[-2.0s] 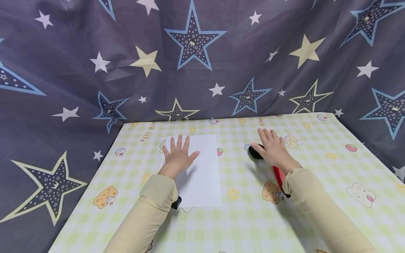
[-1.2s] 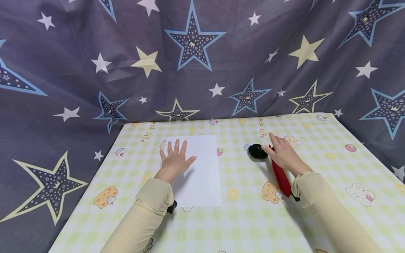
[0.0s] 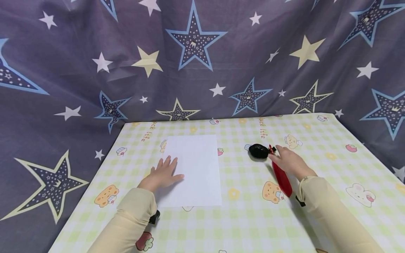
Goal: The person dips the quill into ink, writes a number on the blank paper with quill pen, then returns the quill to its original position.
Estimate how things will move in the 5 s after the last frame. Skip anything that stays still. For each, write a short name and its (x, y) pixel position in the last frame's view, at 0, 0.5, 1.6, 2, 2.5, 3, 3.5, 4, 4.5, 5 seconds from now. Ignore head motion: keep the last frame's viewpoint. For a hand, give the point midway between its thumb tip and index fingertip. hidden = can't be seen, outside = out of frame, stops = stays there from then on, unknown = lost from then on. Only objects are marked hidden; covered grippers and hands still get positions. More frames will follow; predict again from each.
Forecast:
white sheet of paper: (190, 169) (190, 169) (190, 169) hidden hidden hidden (200, 169) (204, 170) (208, 170) (211, 172)
red feather quill pen: (280, 174) (280, 174) (280, 174) (280, 174) (280, 173) (281, 171) (279, 170) (278, 168) (277, 166) (276, 162)
right hand: (267, 150) (266, 156) (267, 165) (266, 165) (267, 164) (269, 158) (266, 156) (267, 152) (266, 148) (265, 147)

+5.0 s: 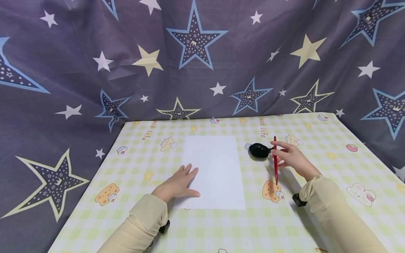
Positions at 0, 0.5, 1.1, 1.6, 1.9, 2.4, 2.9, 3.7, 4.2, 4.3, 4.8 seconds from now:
white sheet of paper: (211, 171) (214, 171) (217, 172) (217, 172) hidden hidden hidden hidden hidden (221, 172) (221, 172)
red feather quill pen: (276, 162) (274, 159) (264, 144) (273, 137) (282, 129) (293, 132) (295, 137) (292, 137) (287, 138) stops

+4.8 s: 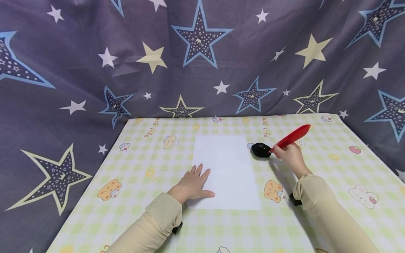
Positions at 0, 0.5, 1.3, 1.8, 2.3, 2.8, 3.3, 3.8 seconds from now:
red feather quill pen: (289, 138) (289, 139) (288, 132) (268, 123) (254, 124) (246, 127) (242, 128) (240, 131)
right hand: (269, 146) (269, 147) (267, 139) (249, 132) (236, 133) (229, 135) (226, 136) (225, 139)

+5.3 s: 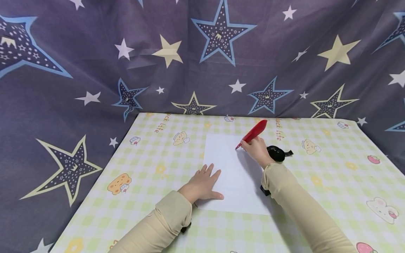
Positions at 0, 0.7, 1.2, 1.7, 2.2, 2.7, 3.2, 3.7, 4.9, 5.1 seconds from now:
red feather quill pen: (252, 134) (251, 135) (250, 136) (251, 137) (250, 138) (250, 140) (250, 141) (251, 143) (252, 146) (253, 147)
right hand: (237, 142) (236, 143) (235, 144) (235, 146) (234, 147) (234, 149) (234, 150) (234, 151) (235, 155) (235, 156)

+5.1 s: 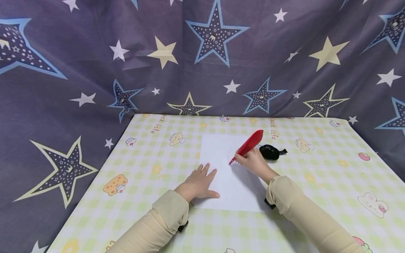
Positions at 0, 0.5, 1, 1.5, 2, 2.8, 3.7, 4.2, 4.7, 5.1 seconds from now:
red feather quill pen: (247, 146) (249, 148) (250, 149) (251, 152) (252, 153) (255, 155) (259, 158) (263, 159) (267, 159) (270, 159)
right hand: (230, 155) (231, 157) (232, 159) (233, 161) (234, 163) (236, 166) (239, 169) (243, 170) (247, 170) (249, 170)

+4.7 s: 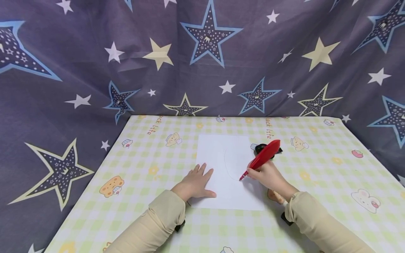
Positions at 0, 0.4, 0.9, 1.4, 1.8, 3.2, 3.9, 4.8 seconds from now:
red feather quill pen: (262, 158) (265, 158) (268, 157) (270, 156) (271, 154) (271, 149) (269, 146) (267, 144)
right hand: (242, 169) (245, 169) (248, 168) (250, 166) (251, 164) (251, 158) (250, 155) (249, 153)

